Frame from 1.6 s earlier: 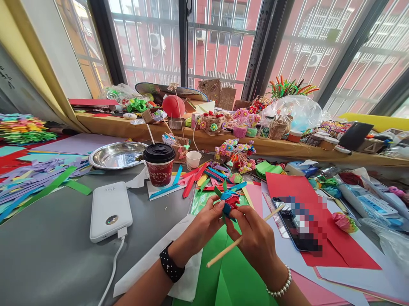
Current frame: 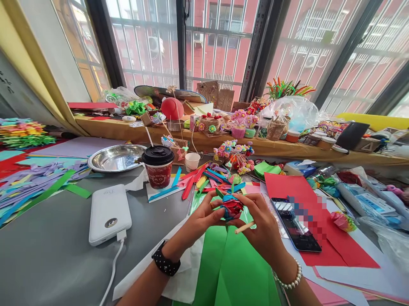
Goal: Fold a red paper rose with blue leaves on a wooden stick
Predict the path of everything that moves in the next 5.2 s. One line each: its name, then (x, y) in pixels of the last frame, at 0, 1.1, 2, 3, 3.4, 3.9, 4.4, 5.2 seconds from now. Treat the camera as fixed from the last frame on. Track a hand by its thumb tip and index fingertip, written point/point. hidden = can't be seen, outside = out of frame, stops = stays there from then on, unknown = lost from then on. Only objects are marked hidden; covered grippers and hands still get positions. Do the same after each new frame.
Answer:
red paper rose with blue leaves: (231, 208) (226, 211) (226, 212) (223, 202) (218, 203) (220, 200) (223, 204) (226, 206)
left hand: (225, 209)/(226, 193) (234, 227)/(231, 200) (233, 227)/(230, 201) (227, 216)/(221, 194) (223, 211)/(218, 195) (225, 212)/(219, 191) (228, 217)/(225, 195) (222, 215)/(216, 188)
right hand: (234, 217)/(234, 195) (236, 215)/(230, 200) (236, 215)/(229, 202) (239, 210)/(238, 195) (233, 222)/(237, 198) (239, 214)/(229, 216) (233, 213)/(231, 213) (233, 211)/(230, 212)

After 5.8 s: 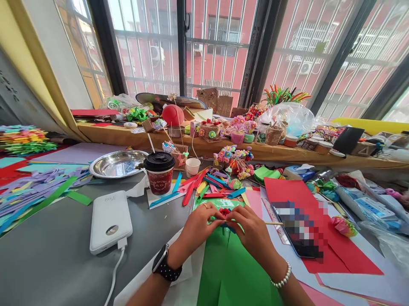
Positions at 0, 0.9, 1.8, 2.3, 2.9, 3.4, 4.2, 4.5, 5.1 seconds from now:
red paper rose with blue leaves: (225, 213) (222, 214) (227, 219) (229, 213) (220, 218) (221, 216) (220, 216) (225, 222) (226, 220)
thin wooden stick: (256, 223) (256, 229) (265, 242) (260, 229) (247, 231) (247, 229) (257, 230) (262, 231) (263, 230)
left hand: (224, 222)/(226, 223) (221, 221)/(223, 224) (224, 228)/(225, 230) (213, 200)/(210, 192) (219, 206)/(228, 205) (218, 205)/(226, 208) (215, 203)/(225, 207) (219, 207)/(233, 211) (221, 210)/(229, 201)
right hand: (230, 221)/(226, 224) (228, 222)/(224, 225) (227, 226)/(227, 230) (231, 220)/(233, 224) (222, 229)/(224, 232) (224, 229)/(224, 228) (229, 226)/(230, 216) (224, 235)/(228, 207) (226, 229)/(230, 211)

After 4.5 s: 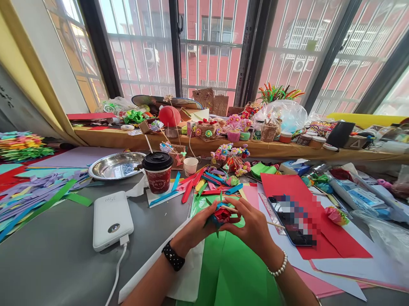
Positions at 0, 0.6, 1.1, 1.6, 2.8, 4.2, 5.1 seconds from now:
red paper rose with blue leaves: (222, 215) (223, 213) (218, 203) (227, 212) (224, 217) (225, 227) (222, 232)
left hand: (216, 201)/(230, 204) (217, 203)/(226, 195) (216, 199)/(217, 195) (224, 208)/(223, 208) (223, 211)/(226, 212) (223, 215)/(226, 216) (226, 218)/(224, 217)
right hand: (221, 226)/(224, 201) (223, 221)/(227, 204) (230, 219)/(219, 213) (236, 207)/(235, 207) (230, 215)/(226, 209) (232, 213)/(233, 217) (229, 220)/(229, 219)

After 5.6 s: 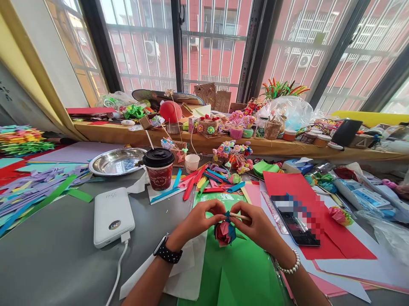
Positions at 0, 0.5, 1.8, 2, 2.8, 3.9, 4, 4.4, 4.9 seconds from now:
red paper rose with blue leaves: (225, 232) (226, 232) (227, 214) (227, 215) (227, 217) (226, 229) (226, 229) (227, 232) (225, 228)
left hand: (227, 217)/(226, 217) (227, 217)/(224, 217) (230, 222)/(227, 200) (232, 222)/(226, 197) (232, 222)/(228, 199) (222, 218)/(224, 218) (222, 218)/(224, 218) (223, 220)/(224, 222) (221, 216)/(223, 219)
right hand: (231, 219)/(232, 219) (231, 217)/(230, 217) (238, 207)/(237, 206) (236, 208)/(234, 204) (236, 210)/(232, 205) (232, 216)/(230, 217) stops

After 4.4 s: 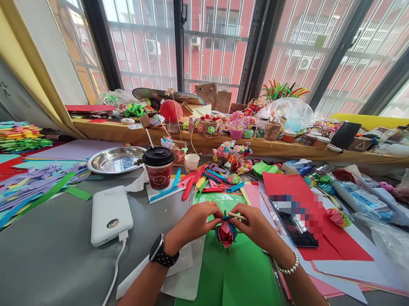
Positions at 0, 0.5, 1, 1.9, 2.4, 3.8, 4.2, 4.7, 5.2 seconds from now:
red paper rose with blue leaves: (226, 232) (224, 228) (228, 211) (220, 204) (220, 204) (221, 197) (214, 198) (218, 204) (219, 207)
left hand: (222, 220)/(223, 222) (220, 216)/(222, 219) (232, 221)/(227, 200) (226, 206)/(218, 193) (226, 206)/(220, 191) (229, 215)/(220, 188) (224, 206)/(217, 187) (225, 217)/(223, 195) (225, 219)/(225, 194)
right hand: (230, 218)/(230, 221) (232, 217)/(230, 219) (240, 206)/(238, 201) (236, 215)/(224, 193) (239, 215)/(226, 194) (234, 210)/(231, 208) (243, 213)/(234, 206) (230, 214)/(229, 215) (228, 217)/(228, 218)

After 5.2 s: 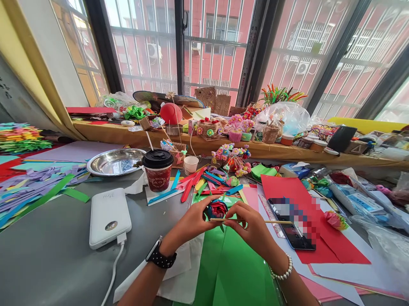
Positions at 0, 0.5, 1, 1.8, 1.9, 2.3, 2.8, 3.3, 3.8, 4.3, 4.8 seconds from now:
red paper rose with blue leaves: (217, 210) (217, 213) (224, 210) (222, 211) (222, 212) (223, 209) (225, 210) (226, 209) (226, 209) (227, 205) (226, 203)
thin wooden stick: (251, 221) (252, 224) (253, 220) (252, 219) (254, 222) (259, 228) (261, 228) (263, 227) (265, 229) (263, 226) (261, 224)
left hand: (223, 221)/(224, 197) (225, 227)/(224, 200) (222, 219)/(223, 195) (222, 215)/(224, 217) (222, 215)/(224, 216) (222, 216)/(224, 217) (223, 216)/(223, 217) (222, 215)/(224, 216) (223, 215)/(225, 216) (221, 213)/(224, 215) (220, 212)/(222, 213)

